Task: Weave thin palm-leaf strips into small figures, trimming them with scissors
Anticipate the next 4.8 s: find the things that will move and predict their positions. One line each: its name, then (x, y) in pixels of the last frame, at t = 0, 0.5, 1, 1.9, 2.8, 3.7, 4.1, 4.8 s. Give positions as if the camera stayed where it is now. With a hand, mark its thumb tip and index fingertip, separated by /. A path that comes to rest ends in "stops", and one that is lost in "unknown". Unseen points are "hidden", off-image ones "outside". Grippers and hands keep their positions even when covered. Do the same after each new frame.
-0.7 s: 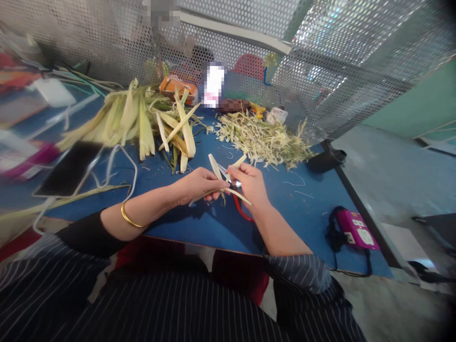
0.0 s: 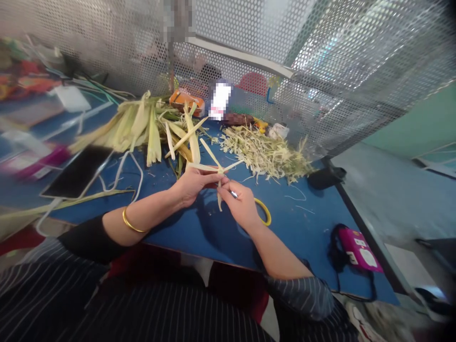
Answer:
woven palm-leaf strip figure: (221, 172) (224, 180) (224, 184) (228, 192) (220, 177) (222, 184) (221, 177) (225, 186)
left hand: (225, 177)/(225, 175) (228, 179)/(226, 184) (228, 183)/(226, 188) (232, 193)/(228, 197) (223, 173)/(228, 175) (229, 183)/(229, 187) (226, 174)/(226, 180) (232, 185)/(228, 191)
right hand: (220, 188)/(221, 198) (238, 177)/(236, 176) (244, 178)/(241, 182) (230, 183)/(228, 186) (224, 185)/(220, 187) (235, 179)/(231, 181) (234, 180)/(226, 175) (232, 179)/(230, 180)

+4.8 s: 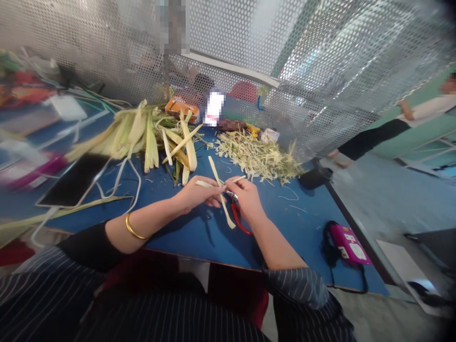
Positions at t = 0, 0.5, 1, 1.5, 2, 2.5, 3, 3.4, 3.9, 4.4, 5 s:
woven palm-leaf strip figure: (222, 189) (229, 186) (232, 194) (220, 191) (224, 201) (218, 183) (218, 179) (216, 181) (216, 183) (220, 185) (214, 178)
left hand: (228, 187)/(224, 193) (211, 161)/(225, 181) (219, 175)/(240, 197) (227, 189)/(224, 197) (231, 208)/(222, 217) (220, 178)/(220, 190) (219, 180)/(221, 181) (222, 184)/(222, 185) (221, 186)/(222, 186) (225, 187)/(225, 190) (219, 179)/(217, 181)
right hand: (228, 182)/(226, 183) (241, 176)/(235, 180) (240, 178)/(237, 181) (231, 181)/(229, 184) (228, 185)/(229, 190) (226, 189)/(223, 190) (228, 190)/(222, 189) (214, 197)/(205, 195) (218, 193)/(213, 192) (227, 190)/(224, 193) (223, 195)/(214, 190)

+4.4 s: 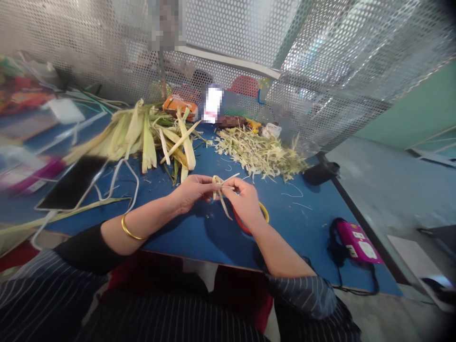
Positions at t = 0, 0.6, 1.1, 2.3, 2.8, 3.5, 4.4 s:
woven palm-leaf strip figure: (218, 184) (212, 177) (221, 184) (215, 177) (218, 180) (219, 182) (226, 201)
left hand: (223, 187)/(224, 189) (217, 178)/(215, 180) (222, 191)/(225, 190) (219, 179)/(219, 181) (222, 183)/(219, 182) (222, 184)/(218, 184) (225, 204)/(225, 210)
right hand: (226, 189)/(223, 192) (221, 195)/(211, 190) (227, 186)/(228, 189) (224, 184)/(218, 192) (227, 182)/(226, 181) (227, 185)/(224, 187) (230, 184)/(230, 188)

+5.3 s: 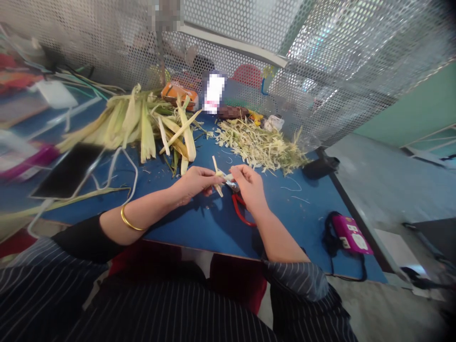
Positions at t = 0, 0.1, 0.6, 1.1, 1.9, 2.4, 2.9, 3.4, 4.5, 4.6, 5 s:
woven palm-leaf strip figure: (222, 178) (221, 177) (222, 182) (217, 171) (218, 172) (217, 170) (218, 172) (217, 173) (225, 186) stops
left hand: (227, 180)/(223, 188) (227, 179)/(221, 186) (227, 185)/(224, 189) (223, 175)/(219, 178) (221, 173)/(221, 175) (221, 171)/(222, 171) (222, 175)/(218, 177) (224, 179)/(218, 178) (230, 185)/(228, 192) (229, 185)/(227, 193) (228, 192)/(222, 198)
right hand: (232, 170)/(230, 174) (229, 172)/(228, 177) (232, 172)/(229, 173) (211, 189)/(207, 187) (206, 195)/(207, 197) (212, 192)/(210, 181) (224, 178)/(227, 188) (226, 181)/(228, 189) (232, 171)/(230, 175) (231, 170)/(230, 175) (231, 173)/(229, 170)

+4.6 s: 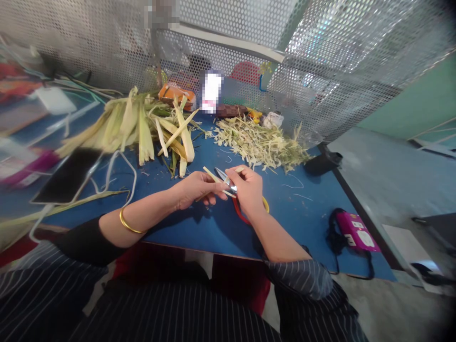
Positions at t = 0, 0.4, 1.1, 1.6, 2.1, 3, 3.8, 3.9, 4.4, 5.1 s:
woven palm-leaf strip figure: (223, 186) (222, 189) (222, 188) (222, 181) (215, 166) (216, 171) (217, 175) (219, 177) (219, 185) (223, 187)
left hand: (227, 185)/(225, 192) (227, 192)/(221, 198) (227, 194)/(225, 202) (225, 180)/(228, 186) (220, 170)/(226, 169) (222, 173)/(219, 180) (219, 169)/(218, 179) (222, 173)/(218, 186) (227, 186)/(224, 195) (229, 194)/(224, 203)
right hand: (229, 170)/(229, 175) (229, 172)/(227, 169) (223, 178)/(225, 181) (236, 171)/(233, 167) (215, 179)/(214, 189) (224, 176)/(227, 183) (231, 169)/(224, 173) (226, 173)/(223, 174) (227, 172)/(228, 179) (222, 179)/(225, 184)

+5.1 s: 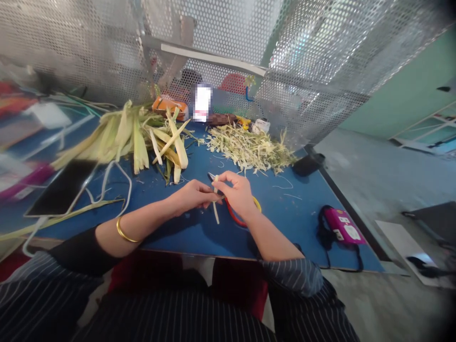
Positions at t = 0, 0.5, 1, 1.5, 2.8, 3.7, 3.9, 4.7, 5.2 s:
woven palm-leaf strip figure: (215, 191) (210, 178) (208, 176) (206, 172) (206, 171) (211, 184) (211, 188) (213, 192) (211, 185)
left hand: (221, 197)/(217, 205) (211, 172)/(217, 184) (212, 174)/(211, 181) (212, 174)/(213, 170) (207, 172)/(213, 170) (217, 185)/(213, 191) (218, 190)/(213, 197) (219, 197)/(217, 204) (216, 181)/(217, 191)
right hand: (214, 183)/(217, 187) (229, 169)/(225, 171) (214, 183)/(216, 191) (205, 186)/(208, 193) (217, 178)/(219, 177) (216, 177)/(216, 183) (217, 178)/(218, 185) (211, 184)/(214, 189) (224, 175)/(221, 173)

